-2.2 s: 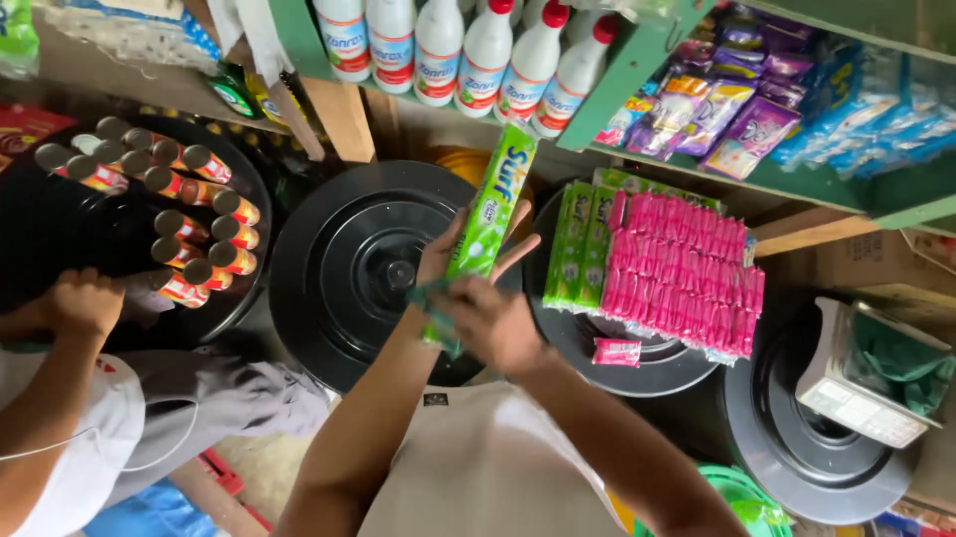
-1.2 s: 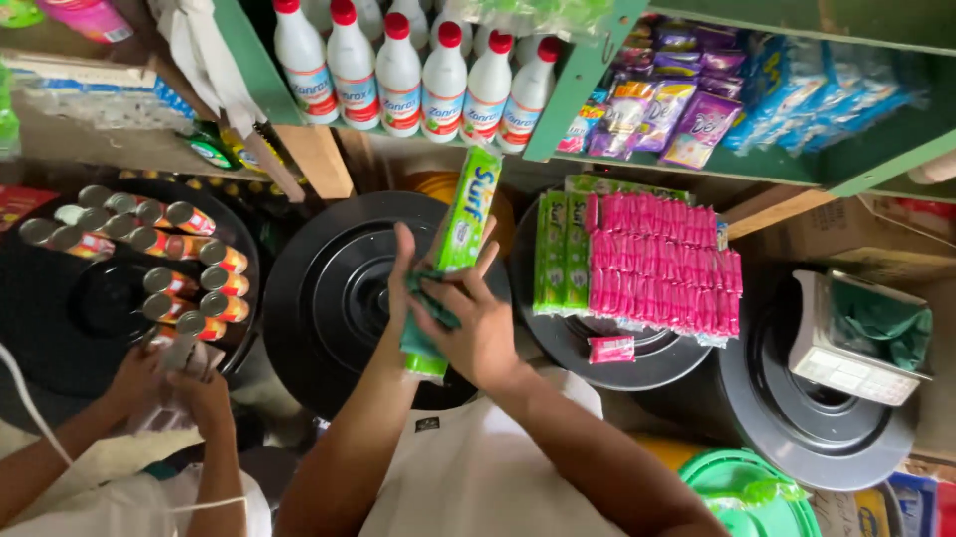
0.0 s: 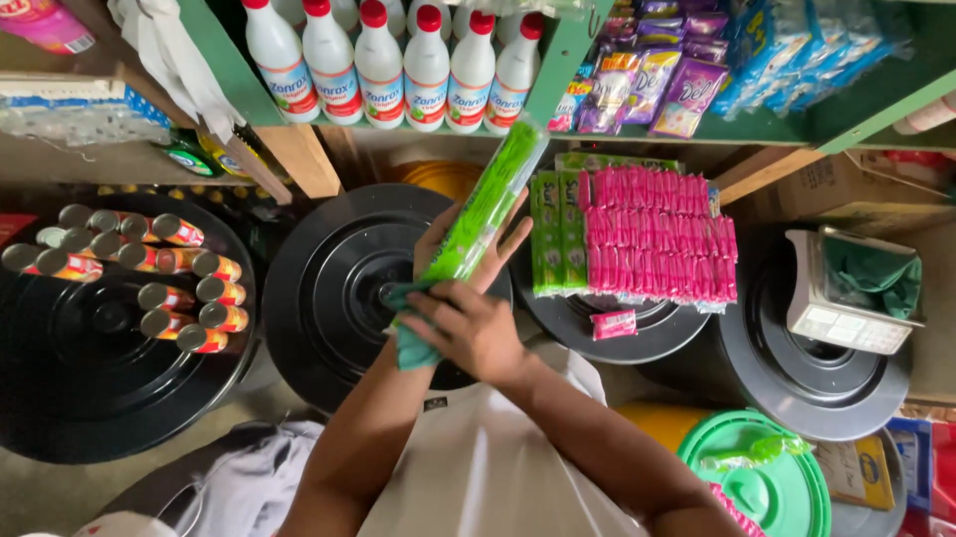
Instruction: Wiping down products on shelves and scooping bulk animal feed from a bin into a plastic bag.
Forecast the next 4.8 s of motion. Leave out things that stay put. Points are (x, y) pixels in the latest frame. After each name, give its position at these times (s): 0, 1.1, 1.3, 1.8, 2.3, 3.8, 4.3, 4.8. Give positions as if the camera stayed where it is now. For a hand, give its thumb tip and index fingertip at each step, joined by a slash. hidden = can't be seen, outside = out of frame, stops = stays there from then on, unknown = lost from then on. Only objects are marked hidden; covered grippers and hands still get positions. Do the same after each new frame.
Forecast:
long green Surf detergent bar: (476, 224) (455, 261) (459, 258) (441, 294) (434, 263) (432, 287) (476, 42) outside
dark green wiping cloth: (412, 328) (414, 300) (403, 297) (519, 296) (492, 363) (486, 392) (495, 258) (443, 131)
left hand: (451, 206)/(499, 188) (420, 235)/(478, 223) (418, 232)/(485, 222) (426, 257)/(467, 239) (414, 235)/(406, 226) (424, 276)/(404, 246) outside outside
right hand: (412, 319)/(419, 295) (412, 315)/(420, 291) (414, 314)/(409, 292) (506, 249)/(512, 259) (470, 331)/(486, 333) (482, 365)/(489, 355) (485, 189)/(465, 208) (467, 22)/(433, 43)

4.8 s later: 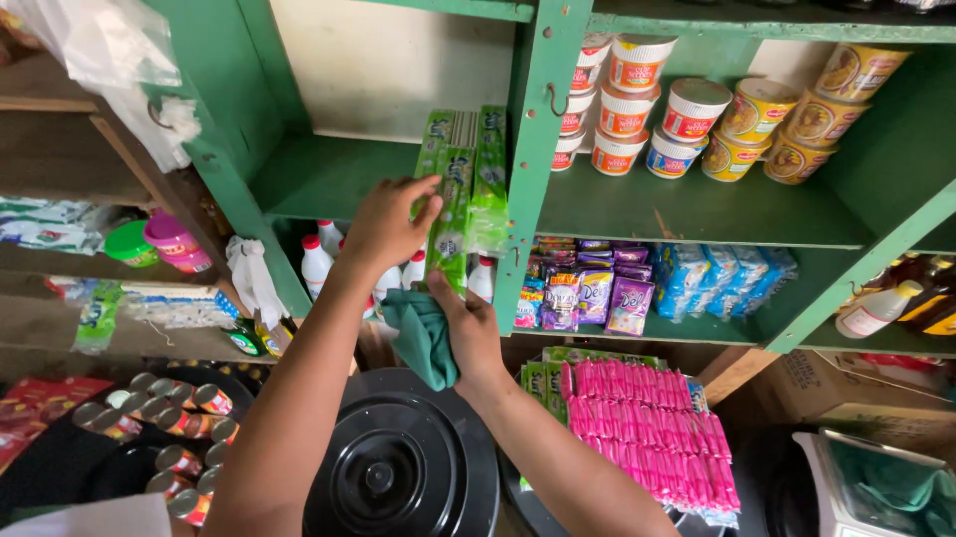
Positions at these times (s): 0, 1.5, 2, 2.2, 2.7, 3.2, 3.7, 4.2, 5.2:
long green Surf detergent bar: (453, 221) (443, 152) hidden hidden hidden hidden hidden hidden hidden
long green Surf detergent bar: (533, 391) (533, 391) (533, 391) (533, 391) (533, 391) (584, 397) (588, 391) (602, 413) (474, 410)
dark green wiping cloth: (423, 336) (465, 398) outside outside (665, 520) (679, 529) outside (630, 527) (523, 517)
left hand: (439, 199)/(436, 175) (430, 144)/(431, 122) (438, 245)/(440, 230) (447, 281)/(446, 270) (481, 430)/(484, 410) (547, 479)/(532, 468) (550, 467)/(540, 462) (545, 528)/(536, 514) (429, 428)/(478, 419)
right hand: (437, 276)/(420, 287) (475, 355)/(474, 365) outside/(632, 536) outside (679, 493)/(654, 502) (681, 500)/(662, 508) (678, 513)/(661, 520) (618, 480)/(596, 496) (526, 463)/(494, 481)

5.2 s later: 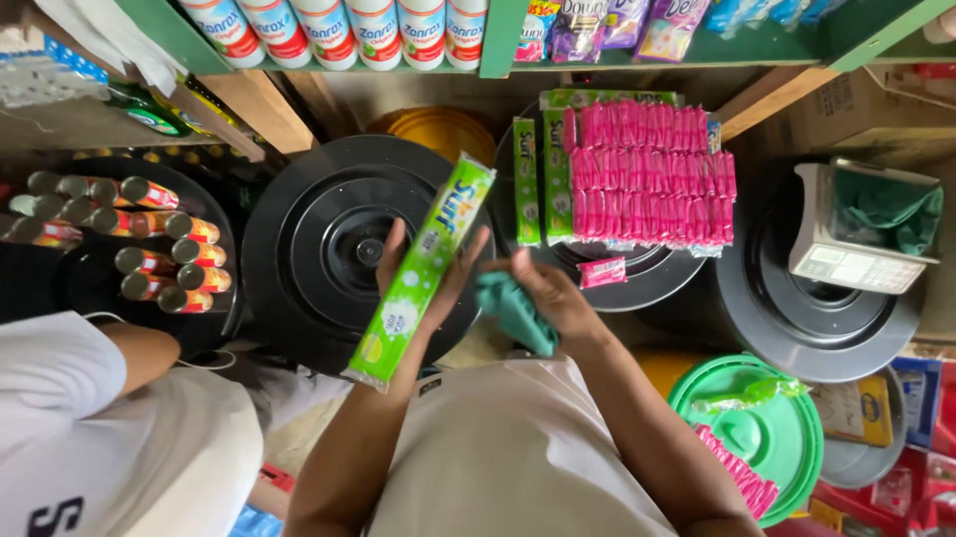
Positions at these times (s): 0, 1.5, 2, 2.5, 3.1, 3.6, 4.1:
long green Surf detergent bar: (421, 270) (521, 175) (479, 154) (508, 179) (545, 207) (546, 203) (520, 197)
dark green wiping cloth: (515, 312) (514, 265) (432, 217) (490, 176) (626, 144) (630, 168) (508, 254)
left hand: (397, 221)/(460, 205) (504, 136)/(539, 105) (463, 104)/(500, 84) (500, 130)/(538, 107) (559, 147)/(589, 130) (539, 156)/(543, 116) (514, 155)/(545, 142)
right hand: (520, 258)/(483, 274) (513, 270)/(518, 242) (437, 214)/(450, 196) (477, 200)/(490, 178) (637, 123)/(622, 119) (661, 132)/(620, 128) (507, 260)/(508, 238)

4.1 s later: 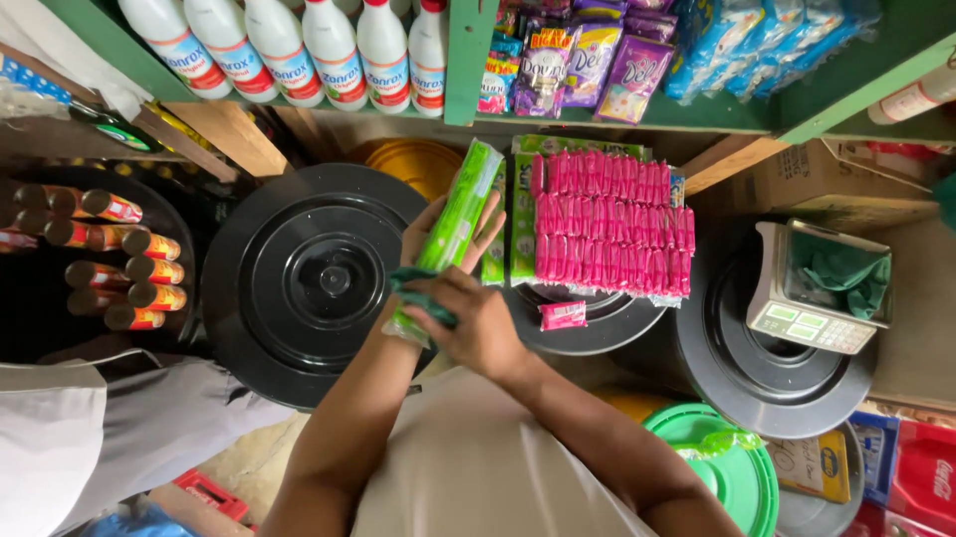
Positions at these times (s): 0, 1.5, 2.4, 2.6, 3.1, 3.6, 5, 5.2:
long green Surf detergent bar: (451, 236) (429, 268) (423, 245) (428, 260) (375, 235) (305, 4) outside outside
dark green wiping cloth: (420, 297) (490, 154) (456, 351) (460, 363) (430, 373) (264, 264) outside (243, 11)
left hand: (443, 197)/(473, 187) (417, 215)/(460, 192) (402, 224)/(366, 219) (405, 239)/(410, 225) (355, 224)/(338, 185) outside outside outside
right hand: (417, 304)/(422, 281) (470, 162)/(489, 157) (438, 296)/(437, 309) (449, 308)/(440, 319) (419, 333)/(408, 322) (269, 197)/(258, 176) outside outside

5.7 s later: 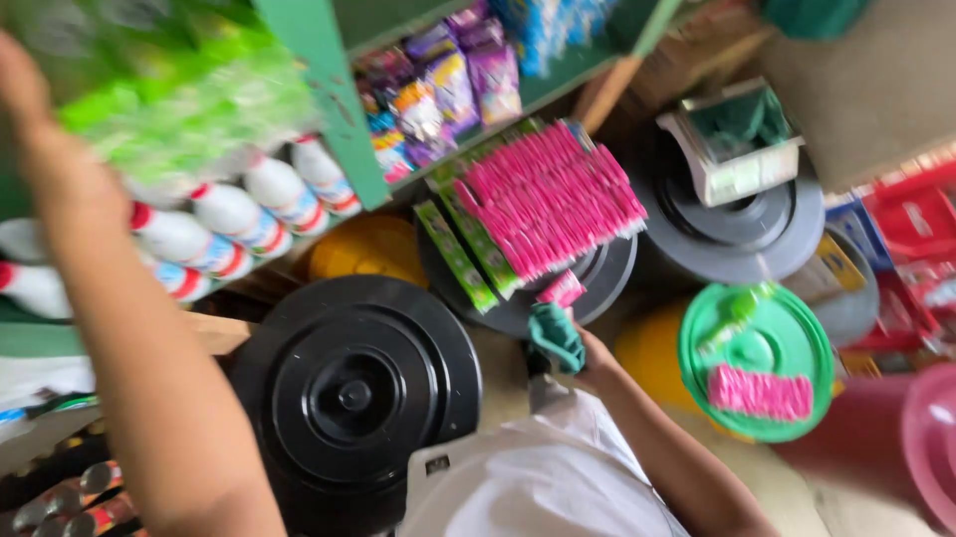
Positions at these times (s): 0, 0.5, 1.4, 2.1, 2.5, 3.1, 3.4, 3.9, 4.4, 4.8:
dark green wiping cloth: (556, 336) (693, 375) (701, 377) (673, 376) (676, 378) (684, 383) (682, 385) (656, 385) (528, 388) (531, 396)
round black bin lid: (354, 395) (354, 395) (415, 368) (402, 331) (397, 332) (395, 330) (392, 330) (390, 352) (408, 375) (394, 373)
black feed bin: hidden hidden (524, 349) (524, 349) (524, 349) (524, 349) (524, 349) (524, 349) (484, 358) (459, 364)
left hand: (279, 196)/(229, 158) (326, 274)/(282, 268) (502, 429)/(476, 396) (434, 403)/(415, 382) (430, 406)/(412, 383) (425, 394)/(411, 375) (426, 392)/(414, 371) (454, 391)/(434, 367) (523, 426)/(505, 404) (466, 488)/(462, 510)
right hand: (564, 316)/(543, 323) (720, 354)/(692, 360) (706, 344)/(696, 368) (682, 345)/(669, 365) (685, 345)/(672, 366) (694, 351)/(682, 371) (693, 352)/(682, 372) (651, 348)/(644, 365) (516, 353)/(511, 379) (513, 362)/(514, 377)

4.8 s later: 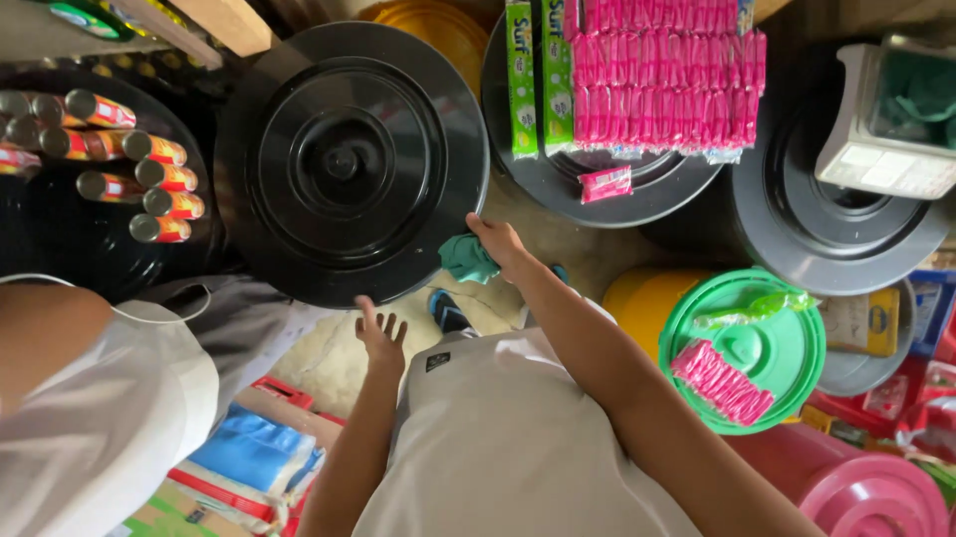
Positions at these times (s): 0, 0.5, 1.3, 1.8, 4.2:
dark green wiping cloth: (468, 258) (489, 255) (525, 267) (529, 289) (456, 268)
round black bin lid: (347, 163) (348, 173) (368, 236) (344, 187) (344, 187)
black feed bin: (386, 184) (368, 177) (375, 247) hidden hidden
left hand: (367, 301)/(360, 315) (364, 328)/(384, 306) (431, 353)/(452, 327) (373, 366)/(370, 363) unknown
right hand: (468, 218)/(463, 233) (471, 218)/(470, 241) (501, 237)/(506, 240) (522, 251)/(522, 259) (454, 247)/(464, 252)

